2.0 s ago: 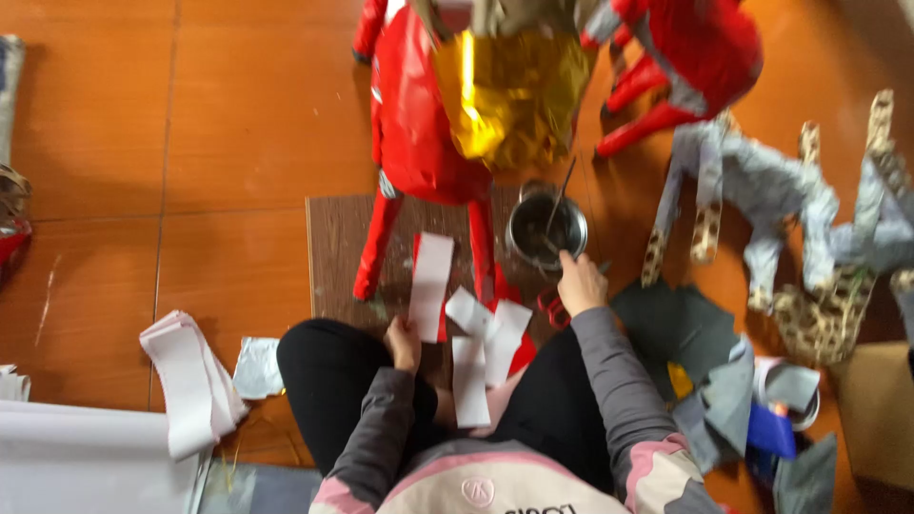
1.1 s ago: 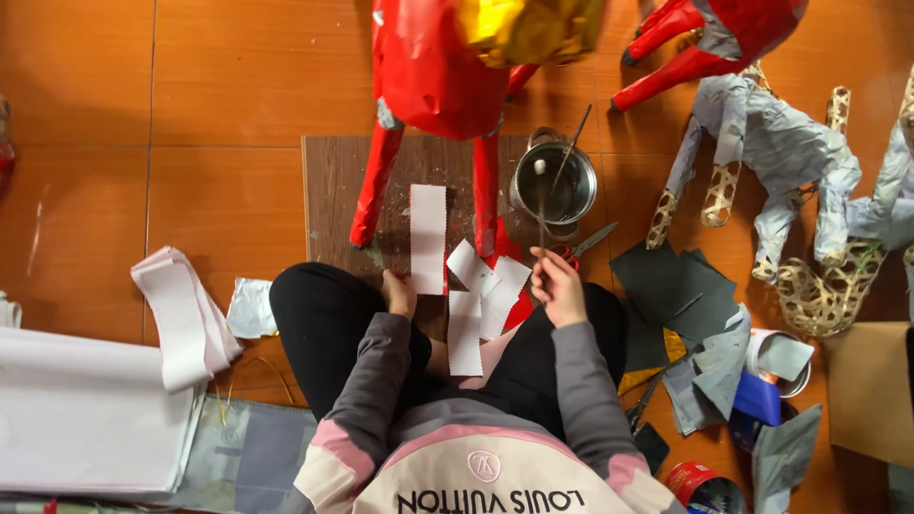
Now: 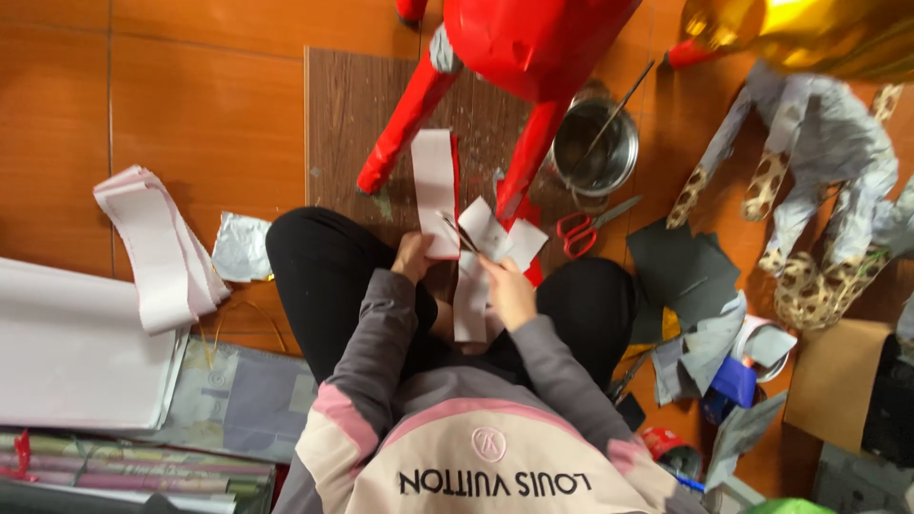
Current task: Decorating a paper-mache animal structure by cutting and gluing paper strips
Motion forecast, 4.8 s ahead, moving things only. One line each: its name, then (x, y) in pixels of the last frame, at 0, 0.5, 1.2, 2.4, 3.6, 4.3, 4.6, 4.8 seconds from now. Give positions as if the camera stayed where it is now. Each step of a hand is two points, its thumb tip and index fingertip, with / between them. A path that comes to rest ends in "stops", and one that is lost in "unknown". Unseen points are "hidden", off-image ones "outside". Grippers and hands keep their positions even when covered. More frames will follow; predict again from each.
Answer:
wooden glue stick: (464, 238) (475, 293) (468, 181) (615, 205) (615, 205) hidden hidden hidden
long red paper strip with white back: (436, 194) (432, 190) (440, 207) (449, 208) (746, 77) outside outside outside
left hand: (435, 233)/(430, 230) (430, 229)/(424, 230) (432, 244)/(427, 244) (433, 235)/(429, 238) (663, 16)/outside unknown
right hand: (490, 271)/(478, 256) (489, 317)/(478, 303) (480, 217)/(470, 196) (536, 254)/(535, 239) outside outside outside outside

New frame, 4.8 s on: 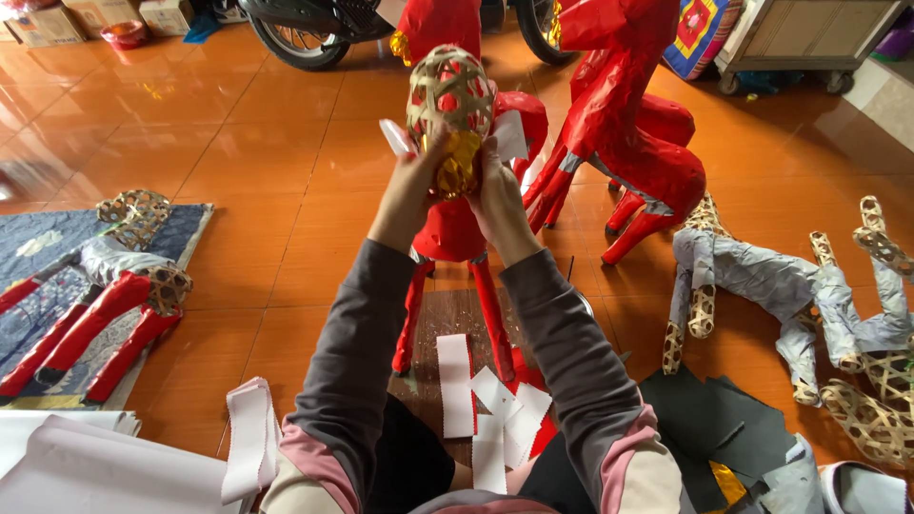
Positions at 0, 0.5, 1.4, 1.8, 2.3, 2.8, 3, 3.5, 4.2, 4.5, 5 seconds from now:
long red paper strip with white back: (454, 150) (448, 148) (449, 150) (440, 152) (411, 144) hidden hidden hidden hidden hidden hidden
left hand: (456, 104)/(449, 127) (406, 104)/(421, 125) (461, 148)/(436, 112) (457, 145)/(438, 115) (448, 132)/(392, 112) (414, 166)/(415, 134) (408, 163)/(415, 124) (417, 139)/(414, 171) (390, 143)/(427, 152) (399, 128)/(418, 117) (439, 195)/(417, 164)
right hand: (491, 134)/(468, 141) (484, 135)/(460, 145) (478, 140)/(505, 114) (472, 154)/(493, 101) (459, 110)/(478, 74) (461, 99)/(468, 72) (461, 97)/(467, 71) (461, 98)/(470, 72) (458, 101)/(464, 76) (463, 102)/(468, 72) (453, 189)/(498, 124)

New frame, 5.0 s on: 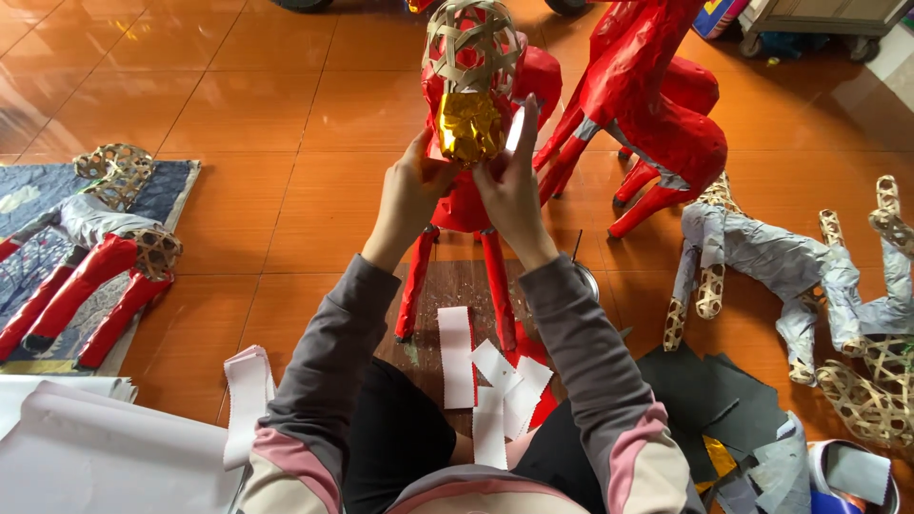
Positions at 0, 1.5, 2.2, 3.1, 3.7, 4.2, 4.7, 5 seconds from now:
red paper-mache horse with gold muzzle and woven head: (463, 183) (463, 183) (463, 183) (463, 183) (434, 158) (390, 142) (406, 249) (402, 255)
left hand: (457, 165)/(432, 128) (465, 157)/(441, 120) (479, 152)/(468, 130) (420, 286)/(426, 279) (378, 365)/(379, 361) (361, 349)/(347, 342) (449, 383)/(439, 372) (443, 361)/(429, 361)
right hand: (476, 160)/(533, 86) (472, 145)/(521, 89) (496, 191)/(527, 141) (500, 280)/(497, 265) (404, 224)/(423, 224) (408, 235)/(418, 234) (469, 229)/(470, 205) (458, 236)/(463, 207)

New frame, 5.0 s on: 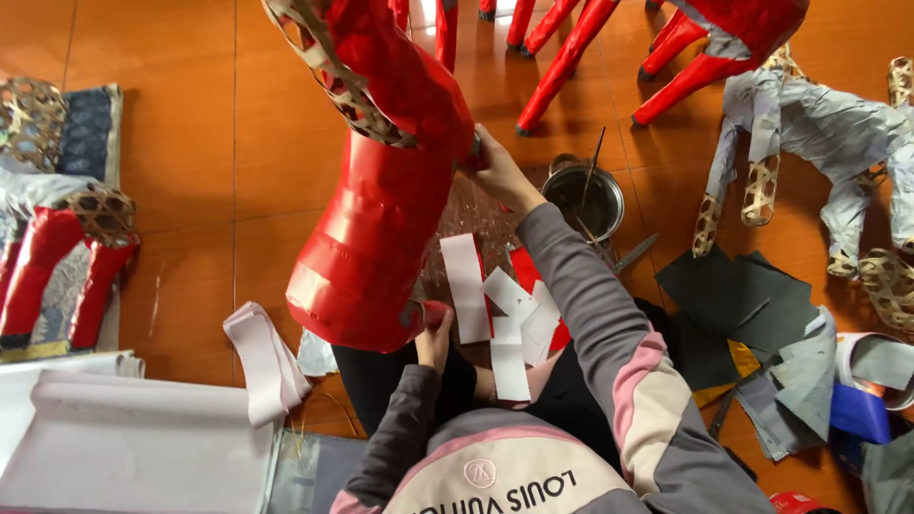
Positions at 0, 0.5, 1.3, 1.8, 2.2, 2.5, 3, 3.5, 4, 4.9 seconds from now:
red paper-mache horse with gold muzzle and woven head: (383, 207) (375, 233) stops
wooden glue stick: (593, 238) (572, 233) (557, 246) (521, 294) (486, 288) (515, 342) (513, 323) (480, 285) (486, 288) (565, 233)
long red paper strip with white back: (466, 288) (469, 285) (478, 294) (483, 299) (482, 311) (481, 305) (481, 305) (479, 309) (475, 298) (473, 294)
left hand: (450, 305)/(435, 303) (489, 332)/(462, 324) (479, 329)/(478, 331) (486, 316)/(486, 319) (479, 317)/(478, 322) (474, 315)/(474, 319) (475, 324)/(474, 328) (481, 335)/(481, 338) (474, 356)/(468, 334) (493, 359)/(490, 344)
right hand: (450, 167)/(452, 126) (558, 242)/(563, 228) (567, 275)/(557, 275) (530, 310)/(521, 297) (500, 310)/(485, 287) (543, 365)/(534, 358) (540, 352)/(528, 338) (505, 315)/(491, 296) (514, 319)/(497, 299) (562, 279)/(560, 264)

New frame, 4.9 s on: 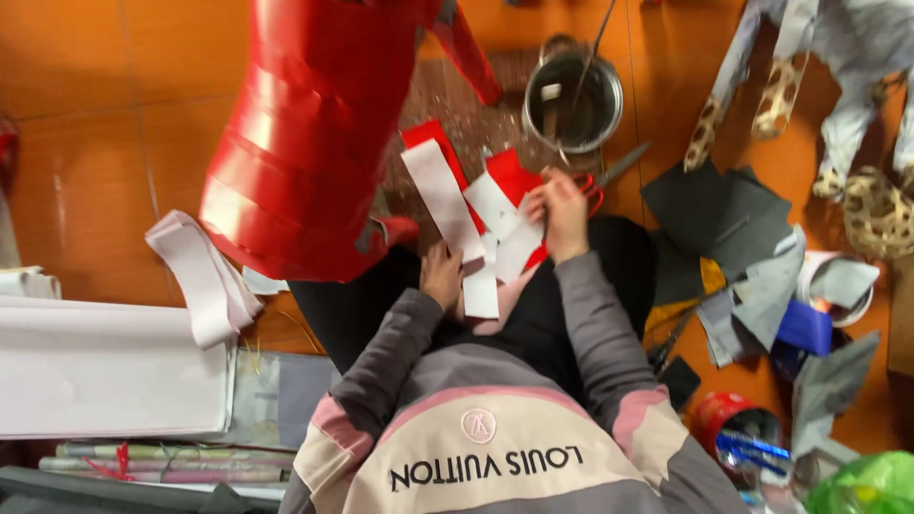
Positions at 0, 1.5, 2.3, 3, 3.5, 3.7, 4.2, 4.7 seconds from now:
red paper-mache horse with gold muzzle and woven head: (314, 121) (314, 121) (314, 121) (314, 121) (314, 121) (314, 121) (314, 121) (338, 103)
wooden glue stick: (551, 131) hidden hidden hidden (588, 148) stops
long red paper strip with white back: (443, 200) (312, 140) (343, 21) hidden hidden hidden hidden hidden
left hand: (463, 271)/(460, 256) (167, 55)/(196, 66) outside outside outside outside outside (266, 200)/(267, 187)
right hand: (543, 186)/(543, 168) (418, 101)/(418, 99) outside/(361, 30) (414, 35)/outside (413, 75)/outside (420, 71)/outside (427, 66)/outside (383, 236)/(374, 201)

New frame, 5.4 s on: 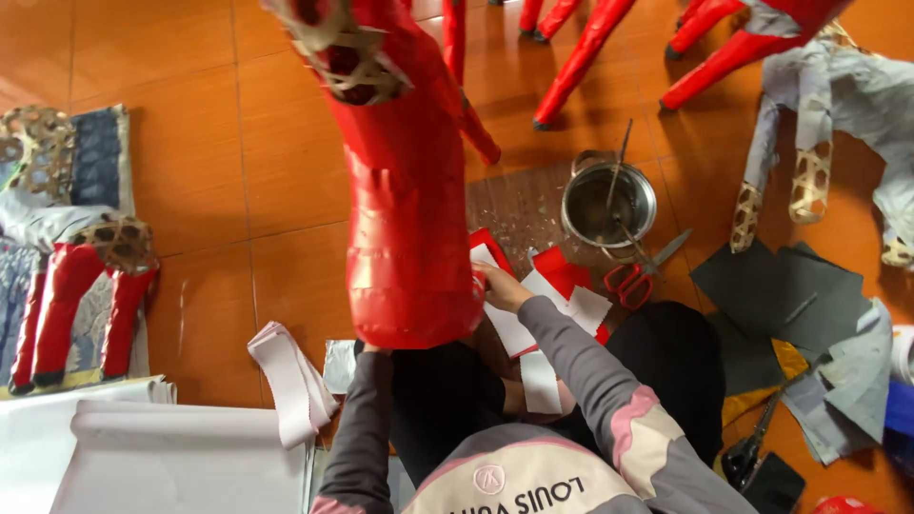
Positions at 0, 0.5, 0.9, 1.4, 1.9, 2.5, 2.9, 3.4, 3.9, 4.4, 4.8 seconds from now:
red paper-mache horse with gold muzzle and woven head: (408, 193) (398, 209) (398, 243) stops
wooden glue stick: (636, 246) (636, 246) (636, 246) (636, 246) (636, 246) (635, 251) (623, 246) (582, 246) (527, 310) (542, 358) (559, 366)
short red paper strip with white back: (544, 290) (544, 290) (544, 290) (544, 290) (544, 290) (542, 330) (508, 311) (511, 308) (511, 311) stops
left hand: (346, 303)/(350, 297) (437, 331)/(441, 332) (499, 397)/(497, 394) (517, 385)/(511, 383) (529, 355)/(532, 351) (519, 344)/(524, 335) (511, 328)/(497, 318) (510, 328)/(491, 320) (509, 327)/(492, 322) (504, 331)/(505, 331) (505, 334)/(504, 334)
right hand: (466, 295)/(457, 275) (492, 317)/(489, 289) (569, 319)/(571, 312) (571, 332)/(584, 320) (578, 334)/(587, 324) (614, 289)/(611, 295) (643, 278)/(637, 268) (587, 284)/(579, 275) (545, 333)/(537, 321) (564, 385)/(556, 374) (576, 395)/(566, 381)

